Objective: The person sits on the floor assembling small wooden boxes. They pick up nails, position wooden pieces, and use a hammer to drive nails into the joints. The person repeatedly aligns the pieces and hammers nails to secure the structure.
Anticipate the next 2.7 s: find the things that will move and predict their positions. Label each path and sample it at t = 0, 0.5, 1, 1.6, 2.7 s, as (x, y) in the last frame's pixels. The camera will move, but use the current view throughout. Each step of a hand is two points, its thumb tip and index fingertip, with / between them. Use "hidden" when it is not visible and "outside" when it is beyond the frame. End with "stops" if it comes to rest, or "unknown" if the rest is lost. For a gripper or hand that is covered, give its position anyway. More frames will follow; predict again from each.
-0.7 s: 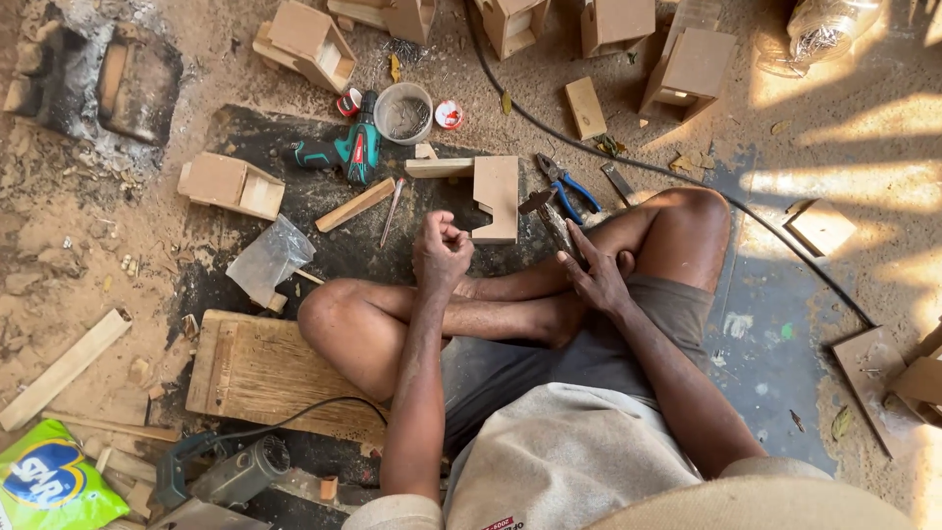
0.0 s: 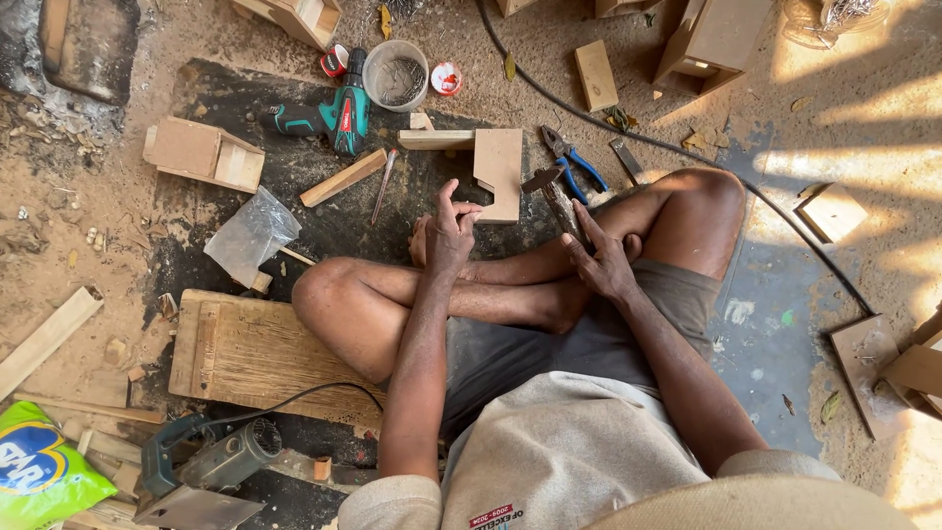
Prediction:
hammer with worn handle: (558, 199) (558, 200) (557, 199) (524, 216) (512, 220)
small metal nail: (462, 215) (467, 214) (476, 210) (482, 210) hidden
left hand: (472, 213)/(456, 180) (471, 214)/(458, 187) (474, 213)/(462, 194) (481, 215)/(467, 199) (481, 216)/(469, 202)
right hand: (565, 239)/(579, 200) (565, 239)/(579, 201) (566, 241)/(579, 202) (545, 254)/(549, 209) (540, 255)/(536, 213)

